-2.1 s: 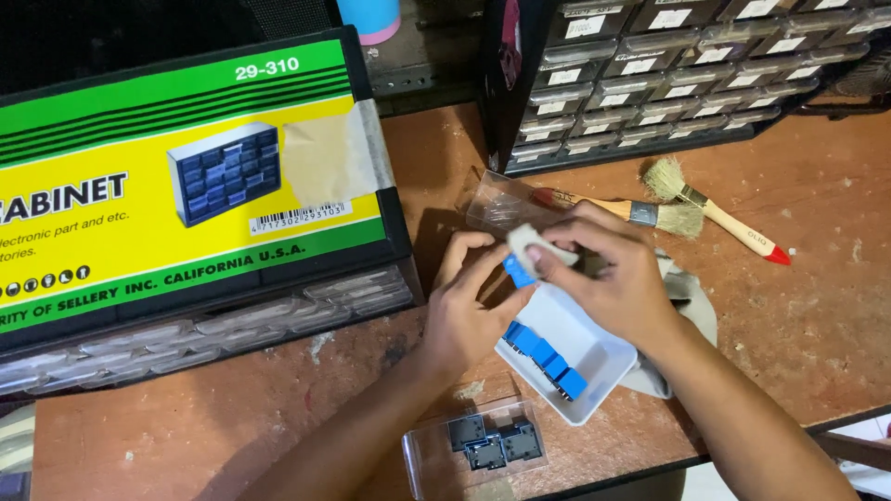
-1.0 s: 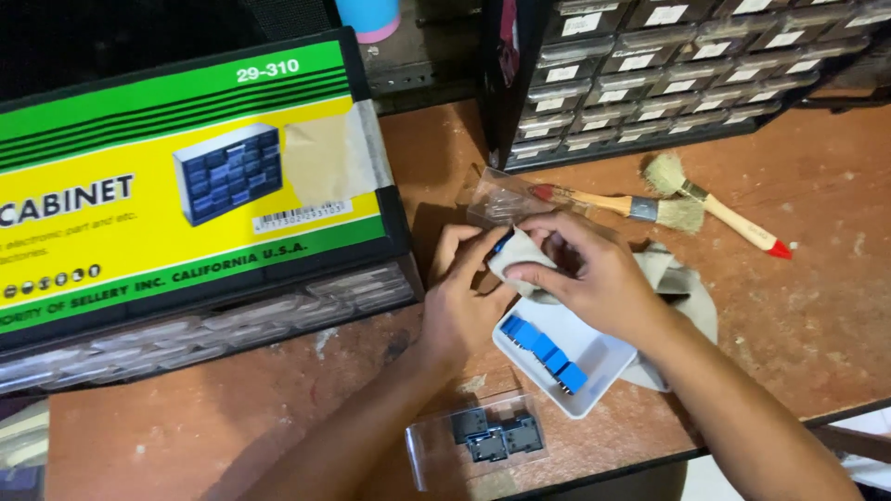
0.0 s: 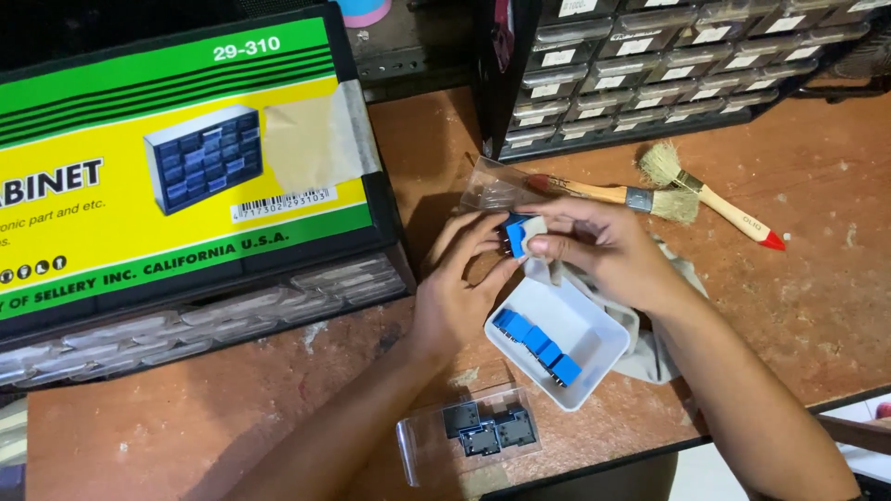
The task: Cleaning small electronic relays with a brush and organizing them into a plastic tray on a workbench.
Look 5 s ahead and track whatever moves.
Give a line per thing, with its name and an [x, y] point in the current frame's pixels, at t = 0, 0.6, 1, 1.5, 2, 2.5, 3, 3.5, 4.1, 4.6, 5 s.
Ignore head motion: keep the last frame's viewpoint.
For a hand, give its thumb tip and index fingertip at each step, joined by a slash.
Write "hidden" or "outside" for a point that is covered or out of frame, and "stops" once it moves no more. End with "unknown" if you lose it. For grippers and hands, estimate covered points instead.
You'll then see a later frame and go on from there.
grey cleaning cloth: [626, 320] [626, 318] [627, 316] [620, 310] [624, 310] [624, 311] [672, 286] stops
blue relay with black base: [514, 235] [512, 232] [509, 223] [512, 234] [504, 227] [510, 242] [507, 242] [505, 245] [495, 244] [500, 242] [522, 245]
left hand: [518, 258]/[506, 216] [527, 263]/[504, 224] [517, 255]/[488, 220] [522, 258]/[492, 221] [509, 250]/[489, 208] [508, 253]/[494, 220] [514, 257]/[502, 216] [509, 259]/[470, 218] [510, 262]/[475, 221] [513, 262]/[478, 224] [529, 269]/[495, 229]
right hand: [537, 251]/[521, 223] [538, 259]/[527, 222] [536, 239]/[524, 220] [545, 240]/[525, 237] [536, 243]/[517, 218] [550, 226]/[540, 198] [521, 248]/[532, 235] [533, 247]/[517, 226] [529, 254]/[519, 243] [533, 248]/[513, 224] [553, 220]/[545, 202]

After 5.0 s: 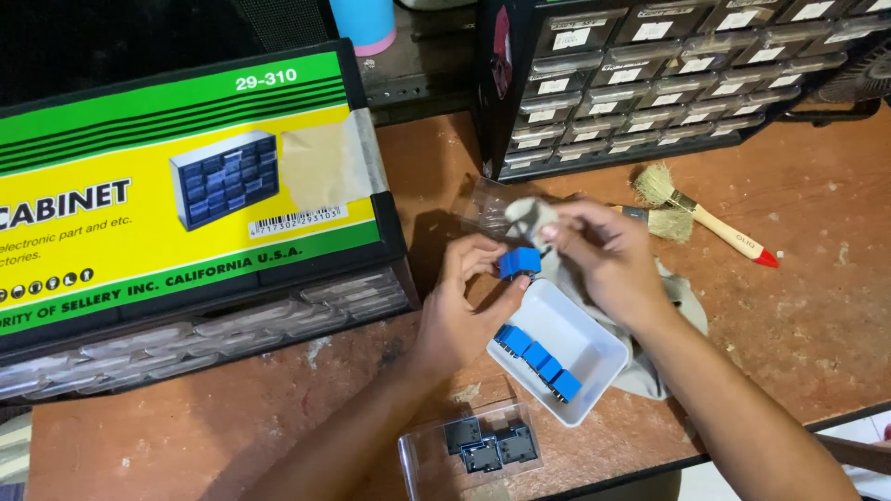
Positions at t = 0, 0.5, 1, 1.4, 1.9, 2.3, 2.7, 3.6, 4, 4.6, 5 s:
grey cleaning cloth: [668, 303] [626, 326] [666, 297] [665, 298] [665, 297] [666, 297] [662, 296] [524, 267] [519, 258] stops
blue relay with black base: [519, 262] [519, 265] [499, 263] [494, 272] [499, 270] [497, 267] hidden hidden hidden hidden [495, 245]
left hand: [526, 286]/[493, 247] [524, 283]/[494, 255] [515, 276]/[481, 249] [514, 283]/[481, 250] [526, 282]/[498, 249] [520, 279]/[475, 251] [511, 279]/[479, 255] [510, 273]/[515, 261] [495, 270]/[484, 240] [485, 269]/[483, 237] [500, 269]/[491, 237]
right hand: [548, 238]/[541, 221] [536, 248]/[531, 250] [524, 270]/[503, 244] [515, 276]/[498, 259] [521, 271]/[503, 254] [517, 271]/[511, 253] [517, 265]/[512, 236] [521, 274]/[528, 232] [533, 269]/[532, 216] [517, 267]/[525, 232] [519, 251]/[523, 228]

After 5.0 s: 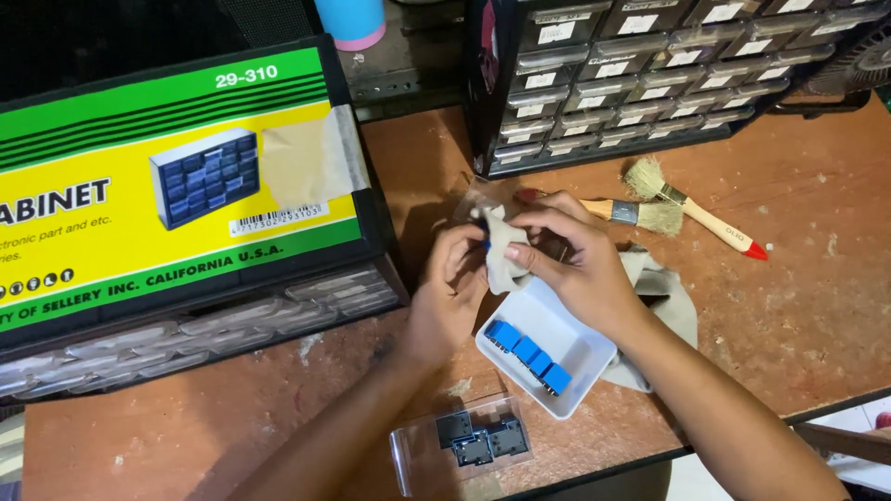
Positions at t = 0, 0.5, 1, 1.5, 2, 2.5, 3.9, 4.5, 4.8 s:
grey cleaning cloth: [504, 250] [517, 255] [522, 269] [533, 264] [634, 263] [624, 302] [608, 310] stops
blue relay with black base: [486, 241] [492, 257] [497, 247] [503, 236] [509, 224] hidden hidden hidden hidden
blue relay with black base: [501, 334] [501, 334] [501, 334] [501, 334] [501, 334] [501, 334] [514, 220] [482, 220] [478, 216]
large paintbrush with red-tipped orange handle: [600, 209] [600, 209] [600, 209] [600, 209] [600, 209] [600, 209] [602, 193] [622, 181] [622, 200]
left hand: [491, 265]/[482, 233] [505, 285]/[496, 273] [500, 285]/[479, 256] [516, 290]/[503, 256] [518, 226]/[510, 214] [513, 235]/[510, 219] [513, 234]/[485, 203] [489, 188]/[460, 196] [473, 230]/[455, 214]
right hand: [509, 247]/[513, 223] [505, 274]/[518, 240] [516, 279]/[525, 244] [522, 265]/[532, 235] [707, 175]/[715, 162] [611, 222]/[604, 196] [597, 198]/[577, 175] [592, 191]/[579, 158] [593, 201]/[574, 210]

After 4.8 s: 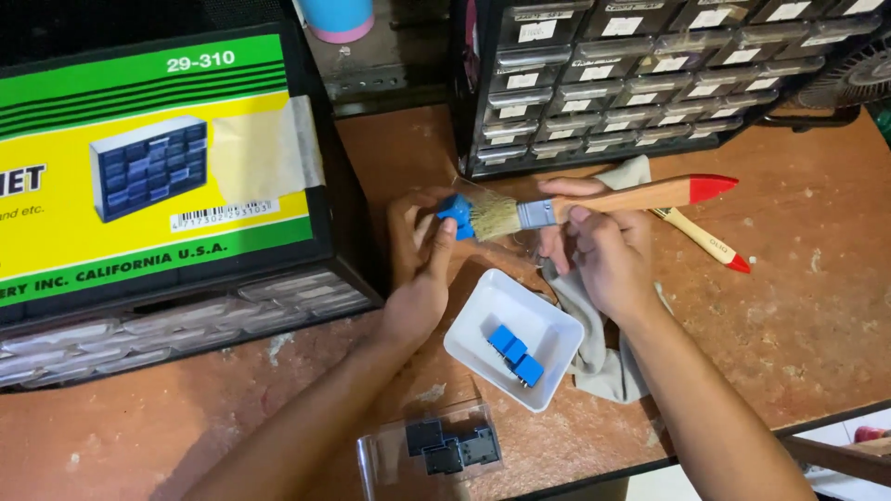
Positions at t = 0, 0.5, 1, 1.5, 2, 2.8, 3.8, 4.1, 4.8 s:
large paintbrush with red-tipped orange handle: [599, 205] [586, 228] [562, 226] [569, 237] [617, 210] [560, 244] [532, 244] [547, 251] [559, 238]
left hand: [449, 230]/[433, 214] [454, 218]/[447, 188] [448, 218]/[447, 188] [447, 217]/[448, 190] [469, 225]/[466, 193] [456, 213]/[459, 184] [466, 228]/[457, 184] stops
right hand: [570, 205]/[550, 213] [544, 223]/[523, 217] [539, 230]/[516, 229] [537, 236]/[519, 232] [568, 204]/[548, 184] [547, 226]/[527, 205] [529, 237]/[513, 214] [540, 232]/[521, 220] [557, 210]/[536, 188]

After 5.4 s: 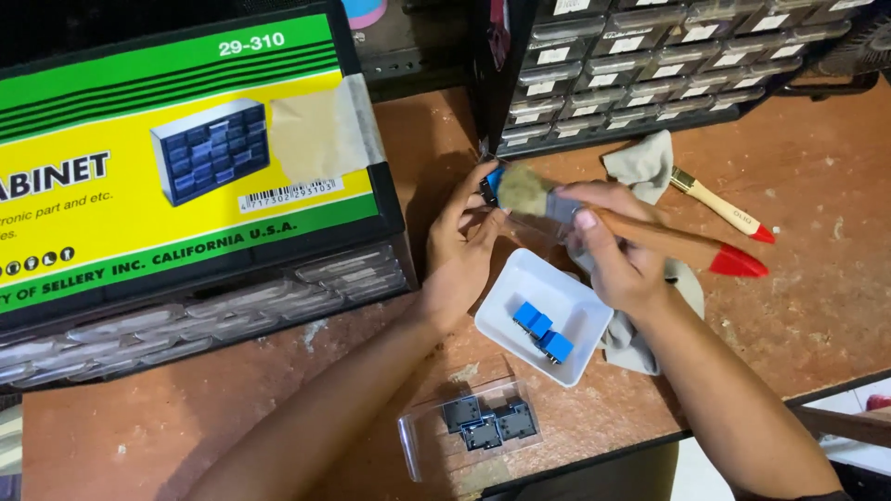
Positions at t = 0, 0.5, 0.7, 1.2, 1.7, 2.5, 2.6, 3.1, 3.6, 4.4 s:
blue relay with black base: [494, 186] [496, 187] [492, 190] [501, 192] [496, 192] [503, 188] [507, 193] [504, 192] [504, 191] [512, 198]
large paintbrush with red-tipped orange handle: [624, 227] [631, 207] [630, 209] [641, 189] [634, 200] [648, 206] [635, 208] [665, 202] [663, 209] [670, 217]
left hand: [503, 211]/[492, 162] [498, 213]/[493, 166] [500, 215]/[493, 167] [507, 217]/[501, 174] [503, 213]/[502, 168] [505, 218]/[502, 171] [506, 219]/[502, 174] [512, 216]/[499, 170] [512, 214]/[497, 172] [515, 220]/[504, 177]
right hand: [579, 208]/[558, 193] [588, 190]/[568, 176] [586, 197]/[562, 180] [602, 171]/[582, 163] [586, 193]/[567, 173] [602, 203]/[574, 193] [579, 210]/[558, 208] [626, 193]/[597, 182] [608, 203]/[575, 206] [618, 196]/[590, 179]

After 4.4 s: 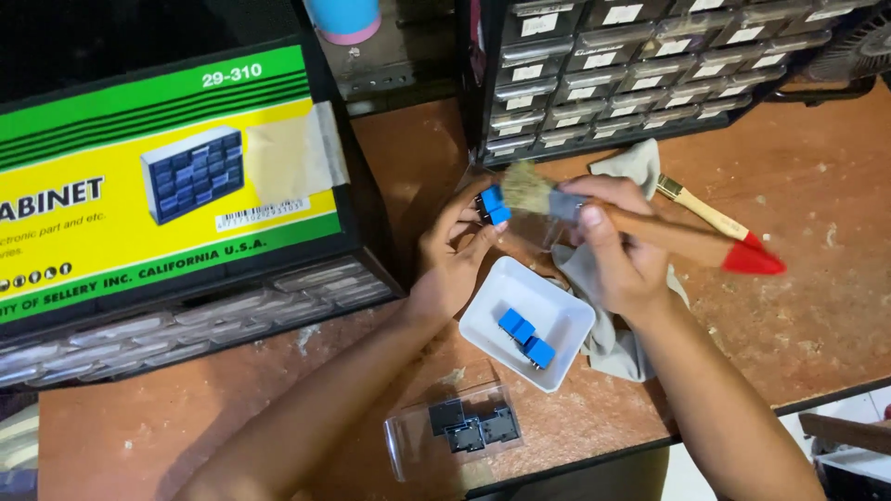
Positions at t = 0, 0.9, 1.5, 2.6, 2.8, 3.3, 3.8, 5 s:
blue relay with black base: [491, 206] [483, 202] [476, 210] [481, 203] [494, 229] [516, 281] [421, 352] outside
large paintbrush with red-tipped orange handle: [633, 225] [602, 227] [598, 227] [584, 199] [595, 219] [675, 277] [735, 407] outside
left hand: [495, 227]/[483, 185] [490, 231]/[482, 188] [486, 232]/[473, 191] [493, 227]/[475, 182] [496, 252]/[484, 209] [524, 304]/[502, 247] [442, 390]/[411, 307] outside/[219, 429]
right hand: [583, 205]/[558, 188] [570, 211]/[550, 199] [561, 207]/[550, 235] [544, 199]/[536, 192] [542, 215]/[522, 208] [599, 268]/[569, 251] [604, 375]/[565, 342] outside

